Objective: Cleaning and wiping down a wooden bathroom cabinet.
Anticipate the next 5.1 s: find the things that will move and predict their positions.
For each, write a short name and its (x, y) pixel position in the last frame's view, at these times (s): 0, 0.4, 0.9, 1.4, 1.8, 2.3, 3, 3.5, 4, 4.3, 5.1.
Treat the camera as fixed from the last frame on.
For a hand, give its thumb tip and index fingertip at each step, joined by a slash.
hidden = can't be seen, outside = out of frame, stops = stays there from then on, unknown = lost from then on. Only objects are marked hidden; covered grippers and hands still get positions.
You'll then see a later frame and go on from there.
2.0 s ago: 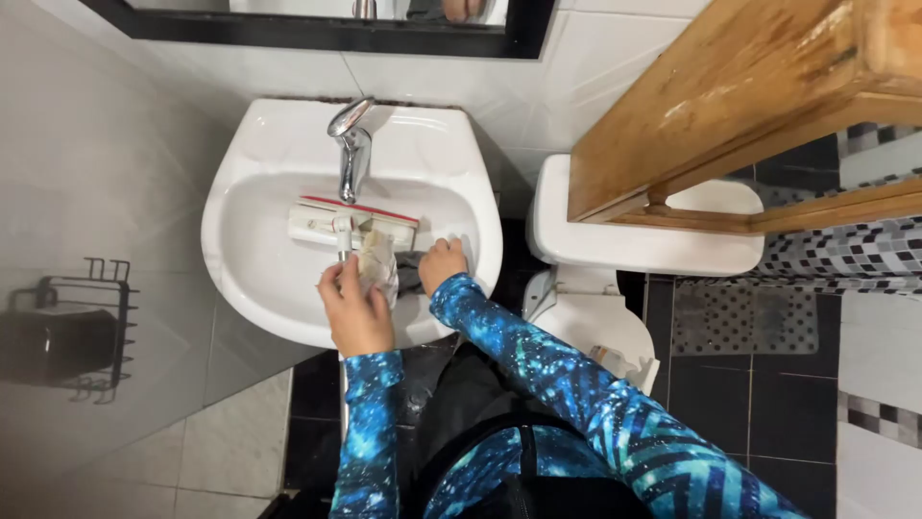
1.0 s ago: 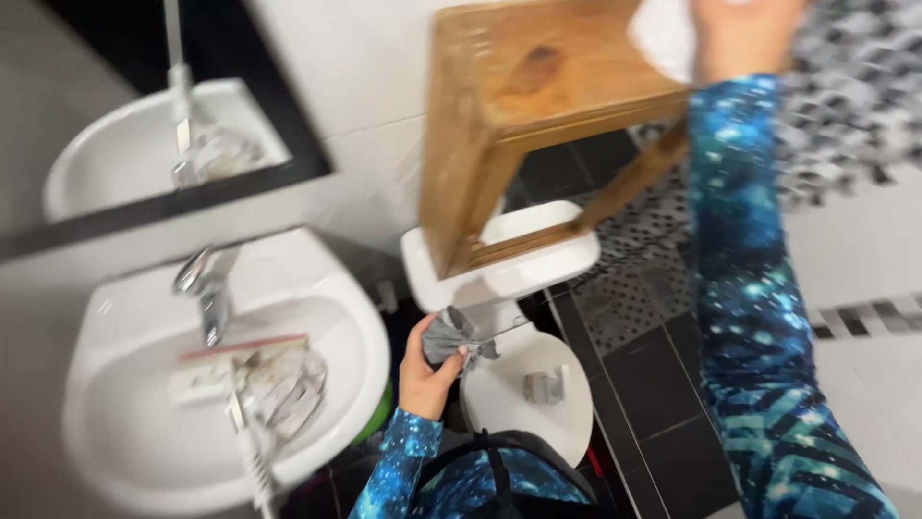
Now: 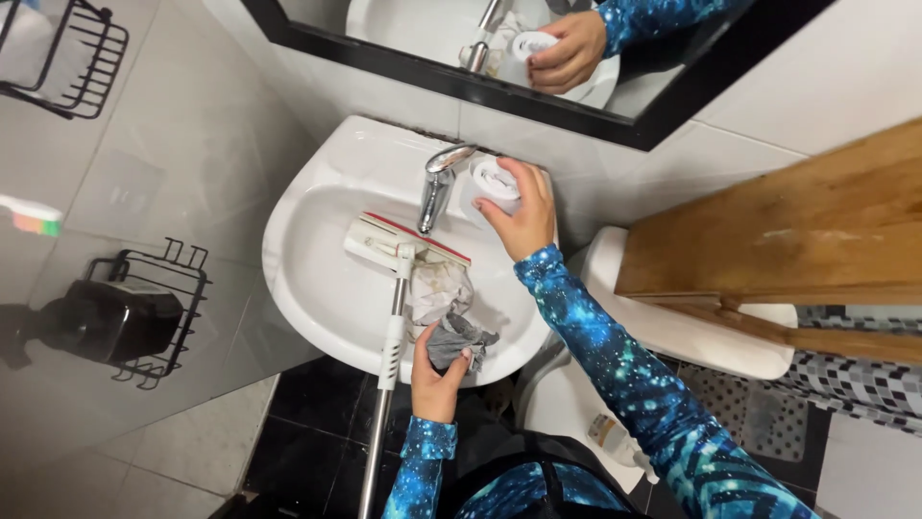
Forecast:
gray cleaning cloth: (458, 340) (433, 328) (417, 322) (481, 219) (534, 215) (497, 234) (555, 373) (682, 457) (717, 481) (572, 389) (627, 375)
small white plastic container: (491, 187) (365, 148) (354, 148) (354, 148) (354, 148) (354, 148) (354, 148) (354, 148) (354, 148) hidden hidden
clear spray bottle with white trigger: (617, 441) (617, 441) (617, 441) (617, 441) (617, 441) (617, 441) (617, 441) (617, 441) (617, 441) (617, 441) (727, 477)
left hand: (467, 353)/(442, 323) (440, 344)/(414, 314) (426, 337)/(398, 311) (449, 307)/(444, 278) (437, 315)/(449, 306) (438, 324)/(451, 317) (529, 338)/(534, 328) (679, 457)/(681, 432) (684, 443)/(682, 426) (567, 395)/(561, 393) (608, 376)/(611, 365)
right hand: (478, 205)/(503, 161) (360, 171)/(358, 117) (356, 190)/(347, 128) (476, 245)/(488, 207) (515, 236)/(500, 213) (497, 257)/(482, 240) (583, 363)/(580, 344) (700, 464)/(700, 440) (756, 476)/(745, 444) (620, 465)/(615, 442) (727, 467)/(769, 451)

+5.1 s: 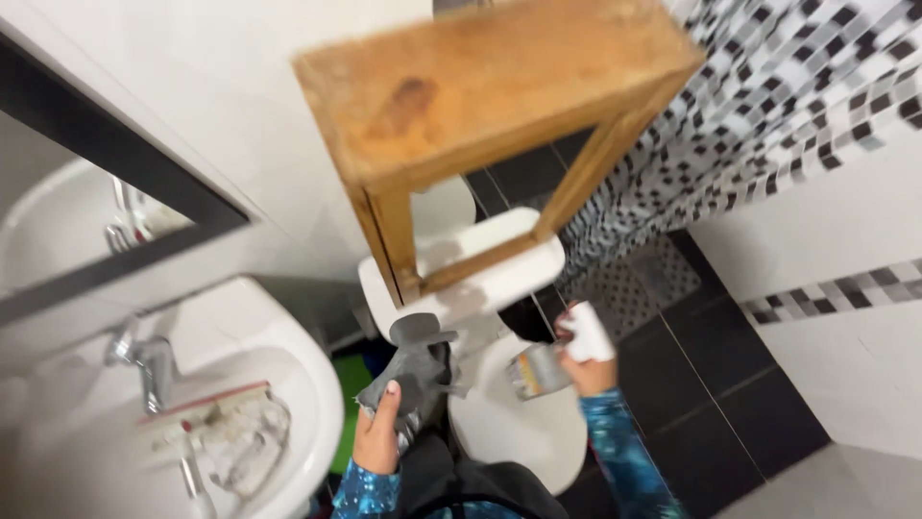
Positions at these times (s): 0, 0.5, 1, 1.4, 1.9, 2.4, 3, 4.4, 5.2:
gray cleaning cloth: (413, 368) (381, 349) (403, 343) (426, 342) (439, 348) (423, 395) (418, 377) (424, 81) (425, 88)
clear spray bottle with white trigger: (553, 360) (542, 315) (604, 280) (630, 256) (560, 315) (529, 376) (520, 379) hidden hidden
left hand: (391, 386)/(402, 370) (350, 365)/(365, 323) (378, 359)/(394, 319) (409, 353)/(423, 316) (410, 350)/(437, 342) (401, 392)/(409, 388) (402, 385)/(408, 383) (349, 158)/(275, 49) (333, 160)/(305, 54)
right hand: (559, 349)/(572, 310) (498, 217)/(488, 162) (597, 176)/(585, 167) (641, 166)/(633, 152) (560, 312)/(567, 273) (523, 390)/(535, 364) (523, 396)/(531, 371) (401, 118)/(397, 84) (354, 145)/(356, 101)

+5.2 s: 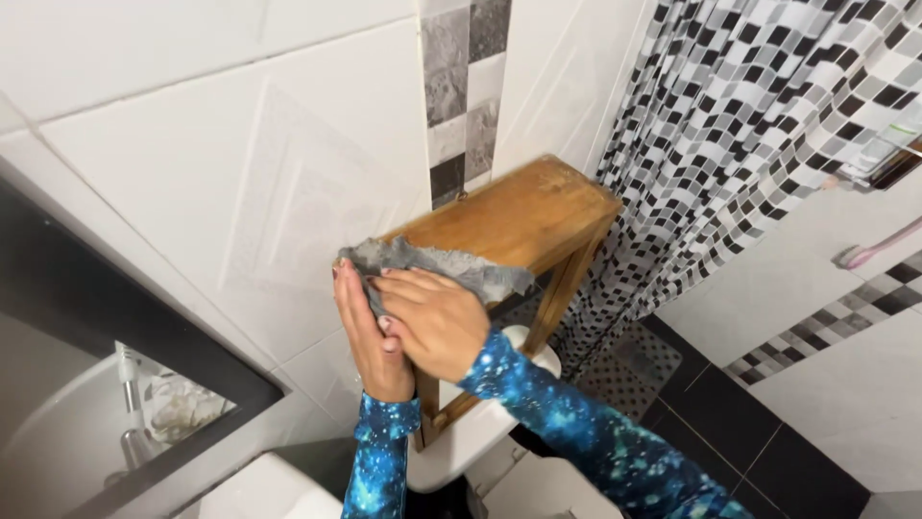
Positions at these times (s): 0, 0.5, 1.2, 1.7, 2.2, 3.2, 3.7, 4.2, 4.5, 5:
gray cleaning cloth: (432, 270) (581, 166) (577, 235) (572, 246) (567, 257) (573, 259) (538, 350) (478, 398) (480, 387) (485, 359)
left hand: (389, 337)/(353, 268) (395, 331)/(396, 274) (507, 254)/(467, 194) (504, 242)/(460, 190) (504, 246)/(461, 198) (508, 255)/(471, 207) (515, 242)/(473, 203) (513, 241)/(472, 199) (506, 248)/(462, 201) (449, 289)/(447, 254)
right hand: (391, 318)/(387, 287) (591, 179)/(587, 190) (589, 194)/(565, 199) (566, 208)/(541, 211) (589, 226)/(571, 214) (557, 277)/(571, 253) (528, 345)/(537, 332) (467, 386)/(448, 375) (429, 410)/(419, 399) (477, 402)/(473, 366)

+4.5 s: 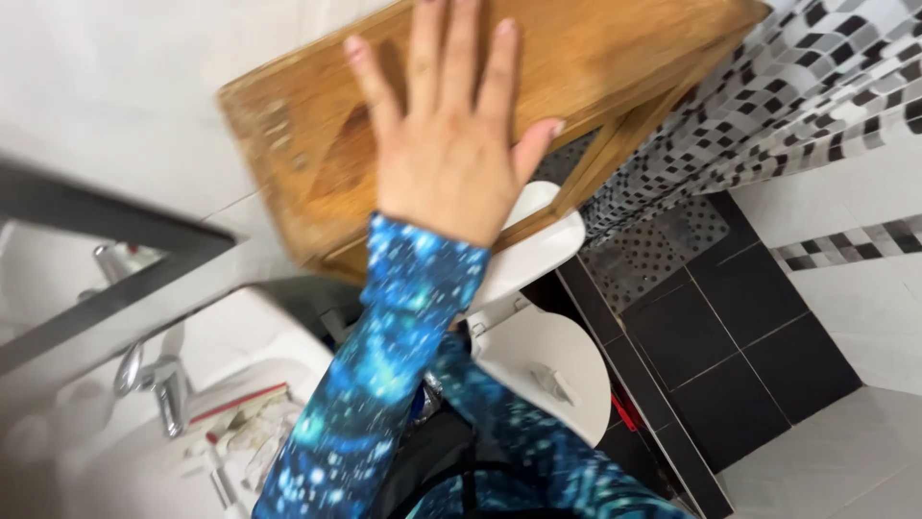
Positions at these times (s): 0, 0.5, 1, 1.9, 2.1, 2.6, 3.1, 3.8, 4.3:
gray cleaning cloth: (489, 272) (495, 266) (359, 357) (371, 146) (409, 234) (405, 192) (390, 212) (406, 258) (395, 247)
left hand: (561, 121)/(505, 14) (452, 178)/(459, 118) (375, 338)/(399, 313) (406, 194)/(407, 171) (434, 244)/(435, 234) (417, 223)/(418, 194) (412, 225)/(399, 205) (424, 267)/(404, 240) (441, 249)/(382, 209)
right hand: (430, 281)/(421, 265) (474, 313)/(478, 271) (383, 382)/(334, 338) (404, 38)/(405, 7) (361, 43)/outside (343, 37)/outside (347, 55)/outside (376, 54)/outside (373, 49)/(363, 2)

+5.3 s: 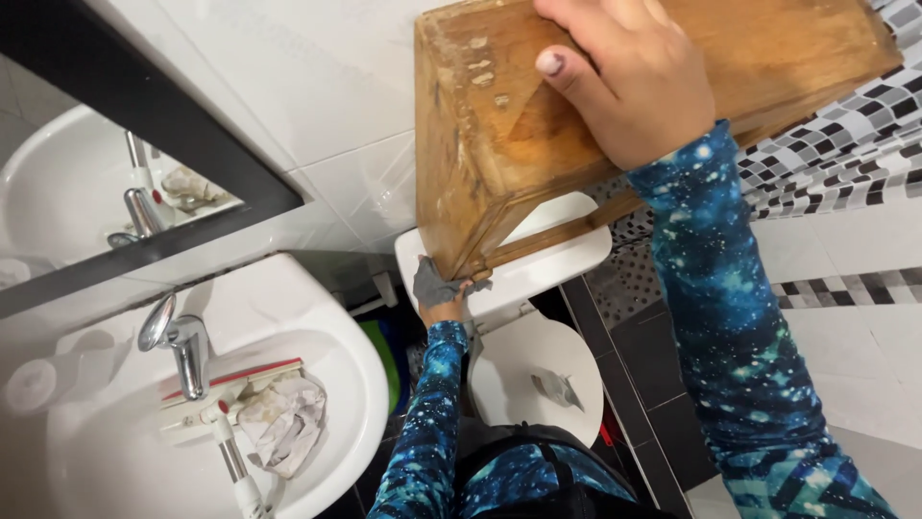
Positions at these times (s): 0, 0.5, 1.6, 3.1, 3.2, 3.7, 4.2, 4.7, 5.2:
gray cleaning cloth: (435, 283) (406, 297) (429, 231) (422, 227) (422, 229) (412, 238) (409, 241) (412, 233) (404, 242)
mirrored wooden cabinet door: (591, 209) (591, 209) (616, 179) (686, 264) (688, 257) (738, 278) (774, 276) (797, 268) (796, 273)
left hand: (472, 285)/(424, 258) (420, 290)/(416, 290) (463, 214)/(443, 174) (457, 213)/(439, 182) (457, 215)/(441, 187) (452, 213)/(437, 180) (450, 212)/(434, 192) (452, 211)/(435, 184) (454, 219)/(429, 196)
right hand: (555, 57)/(556, 9) (640, 125)/(652, 86) (468, 259)/(485, 251) (599, 397)/(595, 376) (612, 394)/(605, 380) (697, 407)/(696, 391) (752, 385)/(745, 379) (779, 374)/(771, 357) (816, 388)/(797, 373)

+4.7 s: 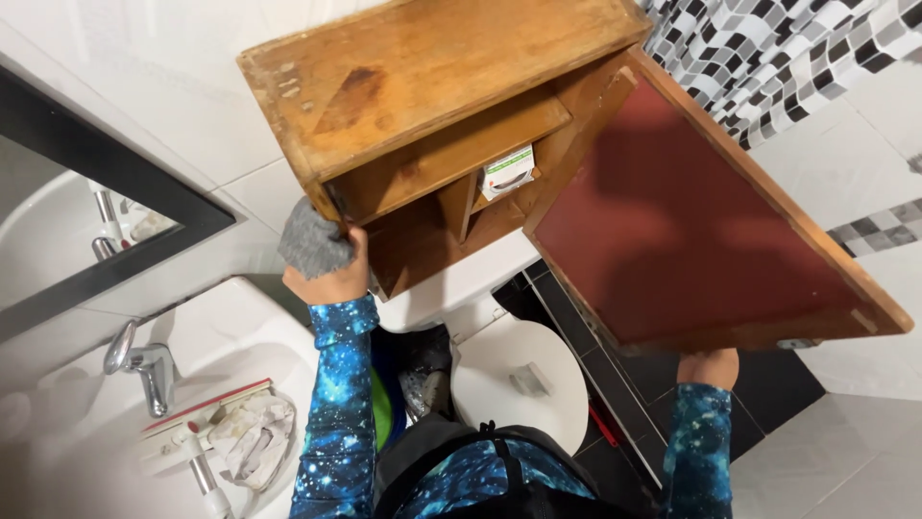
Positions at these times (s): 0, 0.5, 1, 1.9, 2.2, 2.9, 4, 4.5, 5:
gray cleaning cloth: (316, 241) (309, 249) (304, 244) (306, 246) (361, 290) (465, 165) (437, 236) (478, 193) (518, 150)
mirrored wooden cabinet door: (691, 223) (701, 230) (700, 221) (668, 207) stops
left hand: (348, 219)/(326, 200) (351, 225)/(323, 210) (346, 225)/(316, 201) (344, 236)/(302, 207) (400, 278)/(390, 263) (492, 171)/(514, 93) (447, 190)/(441, 72) (457, 179)/(437, 62) (452, 176)/(436, 63)
right hand: (721, 328)/(715, 315) (759, 335)/(750, 328) (781, 326)/(760, 316) (516, 120)/(528, 65) (532, 103)/(538, 54) (480, 186)/(494, 148) (428, 218)/(422, 192) (535, 131)/(538, 116) (450, 145)/(455, 114)

